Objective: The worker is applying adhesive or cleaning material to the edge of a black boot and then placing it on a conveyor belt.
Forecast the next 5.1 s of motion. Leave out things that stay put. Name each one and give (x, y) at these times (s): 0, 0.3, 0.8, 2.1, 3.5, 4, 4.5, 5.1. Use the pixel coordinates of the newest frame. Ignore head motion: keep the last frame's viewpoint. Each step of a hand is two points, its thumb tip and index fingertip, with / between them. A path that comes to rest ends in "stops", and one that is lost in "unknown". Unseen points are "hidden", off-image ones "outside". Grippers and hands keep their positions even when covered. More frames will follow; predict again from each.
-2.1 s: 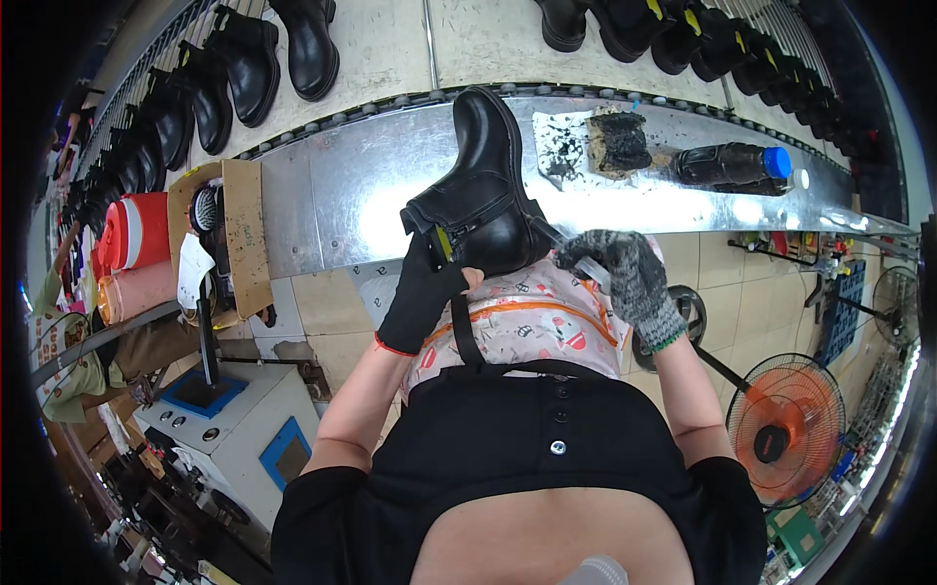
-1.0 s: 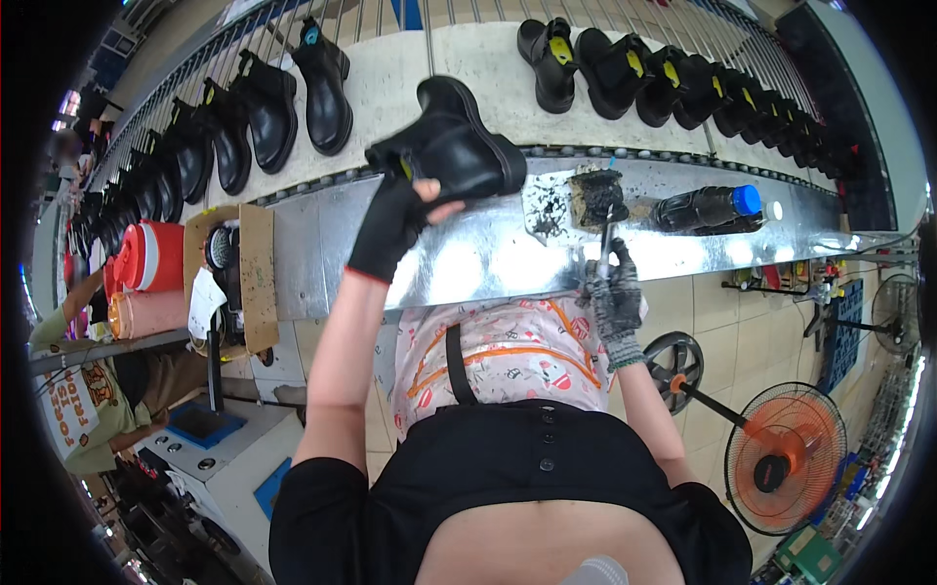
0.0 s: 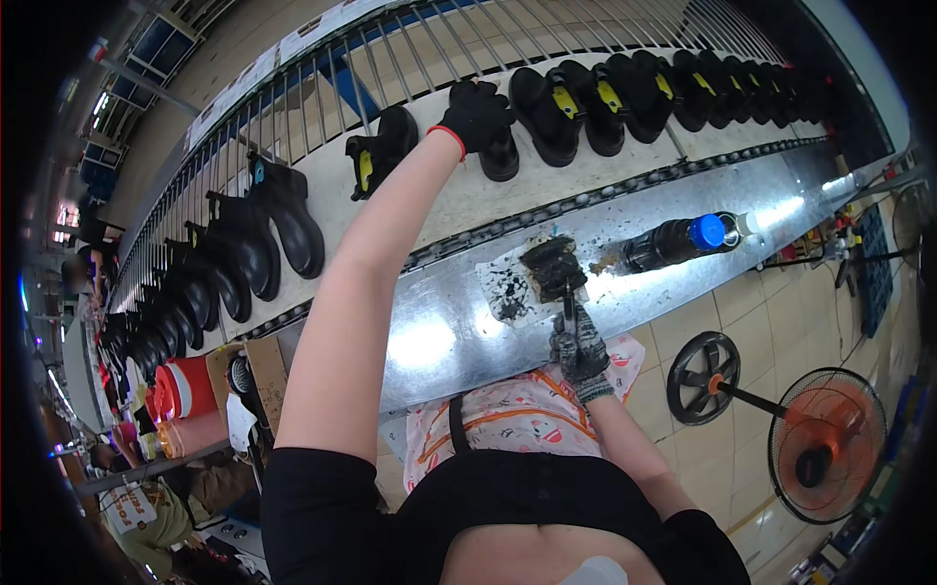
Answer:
black ankle boot with yellow insert: (493, 139) (494, 129) (408, 257) (413, 342) (480, 162) (478, 125) (506, 112) (506, 112)
black ankle boot with teal insert: (286, 212) (286, 212) (286, 212) (286, 212) (286, 212) (286, 212) (286, 212) (298, 192)
small applicator brush: (568, 307) (568, 301) (577, 329) (501, 350) (578, 301) (562, 307) (588, 293) (602, 298)
left hand: (494, 127)/(507, 117) (481, 137)/(481, 116) (381, 283)/(356, 253) (402, 376)/(390, 351) (462, 167)/(443, 134) (527, 106)/(523, 97) (350, 223)/(304, 218) (344, 207)/(305, 208)
right hand: (567, 326)/(565, 307) (574, 317)/(564, 306) (571, 345)/(581, 310) (527, 425)/(523, 380) (573, 321)/(570, 308) (564, 324)/(567, 310) (573, 310)/(574, 305) (581, 313)/(586, 305)

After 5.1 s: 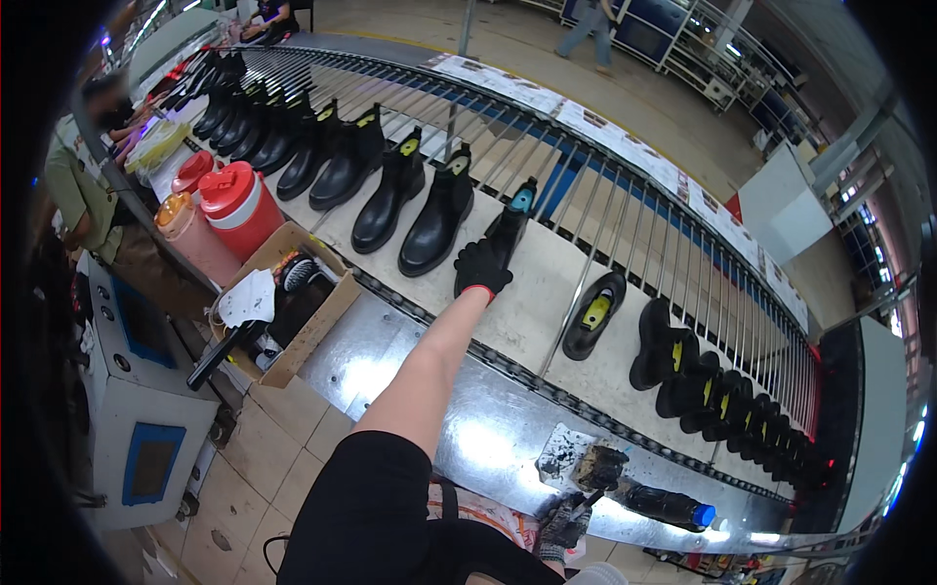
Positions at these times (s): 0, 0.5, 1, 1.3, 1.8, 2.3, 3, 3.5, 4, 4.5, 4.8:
black ankle boot with teal insert: (505, 234) (470, 349) (453, 432) (458, 431) (469, 494) (536, 514) (553, 519) (553, 518) (504, 454) (480, 414) (477, 411)
small applicator brush: (590, 500) (593, 491) (589, 507) (586, 511) (604, 508) (591, 484) (564, 462) (562, 458) (523, 429) (493, 428) (492, 432)
left hand: (505, 276)/(481, 240) (473, 376)/(454, 343) (481, 379)/(487, 364) (538, 333)/(539, 368) (472, 356)/(483, 414) (478, 380)/(484, 433) (480, 396)/(489, 441) (483, 397)/(489, 442) (441, 316)/(460, 380) (413, 287)/(441, 344) (413, 283)/(439, 342)
right hand: (568, 498)/(574, 496) (571, 491)/(576, 489) (569, 513)/(599, 498) (570, 512)/(601, 497) (588, 518)/(609, 503) (579, 517)/(580, 503) (531, 530)/(555, 482) (537, 524)/(552, 485) (505, 486)/(510, 458) (489, 473)/(487, 450) (495, 476)/(488, 456)

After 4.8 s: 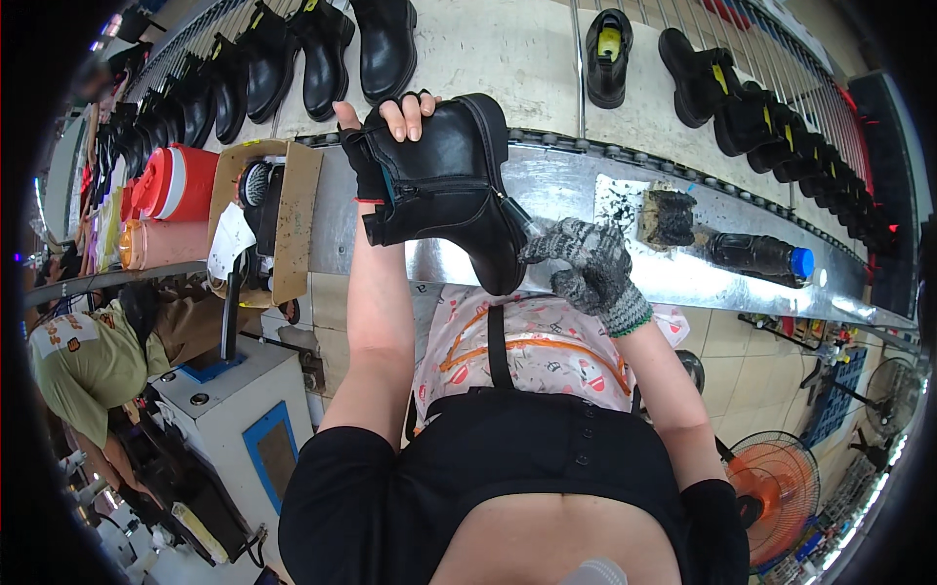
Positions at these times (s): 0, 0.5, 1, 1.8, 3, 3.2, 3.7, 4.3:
black ankle boot with teal insert: (447, 187) (451, 182) (451, 177) (475, 171) (503, 241) (514, 247) (528, 248) (537, 251)
small applicator brush: (518, 218) (540, 244) (553, 262) (590, 262) (604, 246) (600, 252) (662, 261) (656, 251)
left hand: (335, 105)/(394, 143) (337, 97)/(399, 128) (337, 91)/(398, 113) (396, 82)/(405, 92) (467, 266)/(415, 243) (483, 289)/(449, 245) (503, 303)/(495, 266) (519, 317)/(510, 273)
right hand: (546, 272)/(525, 250) (565, 292)/(554, 268) (580, 302)/(565, 289) (626, 254)/(594, 257) (613, 255)/(601, 252) (614, 265)/(602, 258) (666, 285)/(682, 257) (656, 284)/(654, 267)

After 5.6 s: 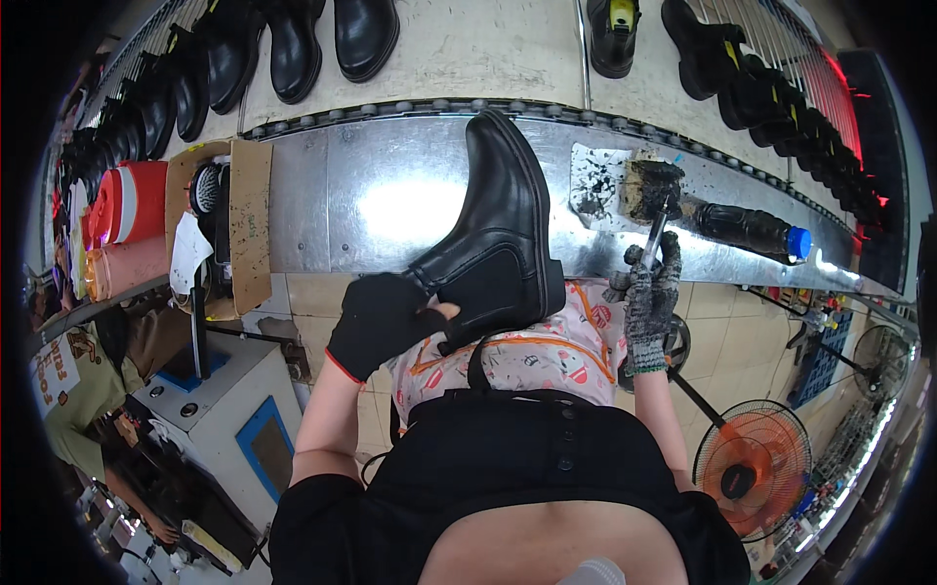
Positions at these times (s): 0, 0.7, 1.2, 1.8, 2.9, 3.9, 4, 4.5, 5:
black ankle boot with teal insert: (495, 241) (496, 241) (496, 240) (493, 236) (476, 225) stops
small applicator brush: (654, 237) (655, 236) (656, 234) (652, 249) (676, 236) (529, 166) (529, 166) (539, 187) (545, 248)
left hand: (451, 310)/(426, 303) (492, 222)/(497, 163) (494, 223)/(505, 162) (435, 259)/(444, 237) (461, 276)/(456, 251) (468, 288)/(451, 245) stops
right hand: (635, 266)/(662, 238) (636, 265)/(662, 236) (637, 263)/(663, 236) (640, 276)/(664, 249) (656, 274)/(656, 258) (539, 225)/(536, 192) (539, 226)/(535, 193) (570, 229)/(553, 223) (571, 299)/(552, 280)

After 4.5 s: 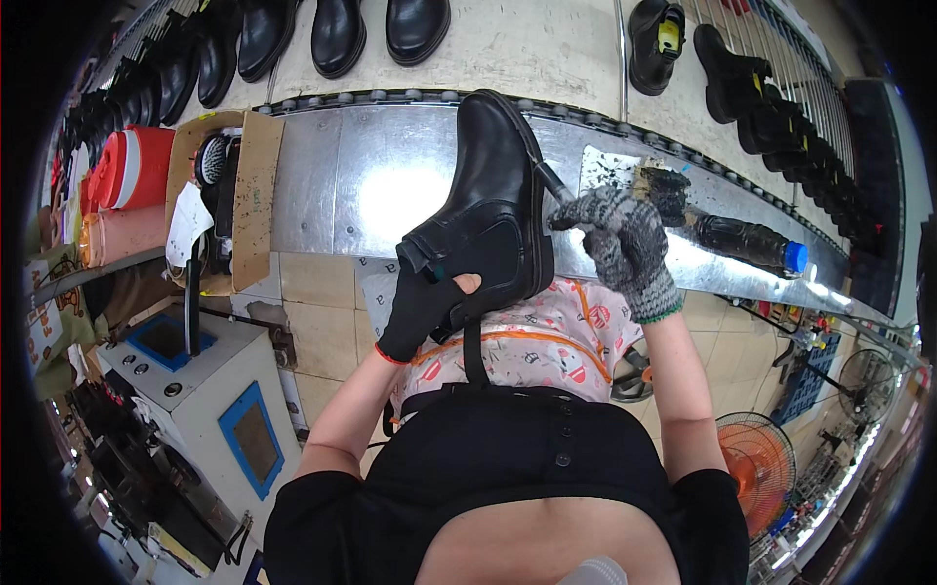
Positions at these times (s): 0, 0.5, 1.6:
black ankle boot with teal insert: (486, 216) (480, 215) (507, 195)
small applicator brush: (553, 183) (553, 244) (602, 281)
left hand: (474, 279)/(458, 236) (473, 278)/(458, 234) (480, 231)/(493, 216)
right hand: (582, 226)/(563, 219) (575, 297)/(557, 277) (599, 377)/(603, 332)

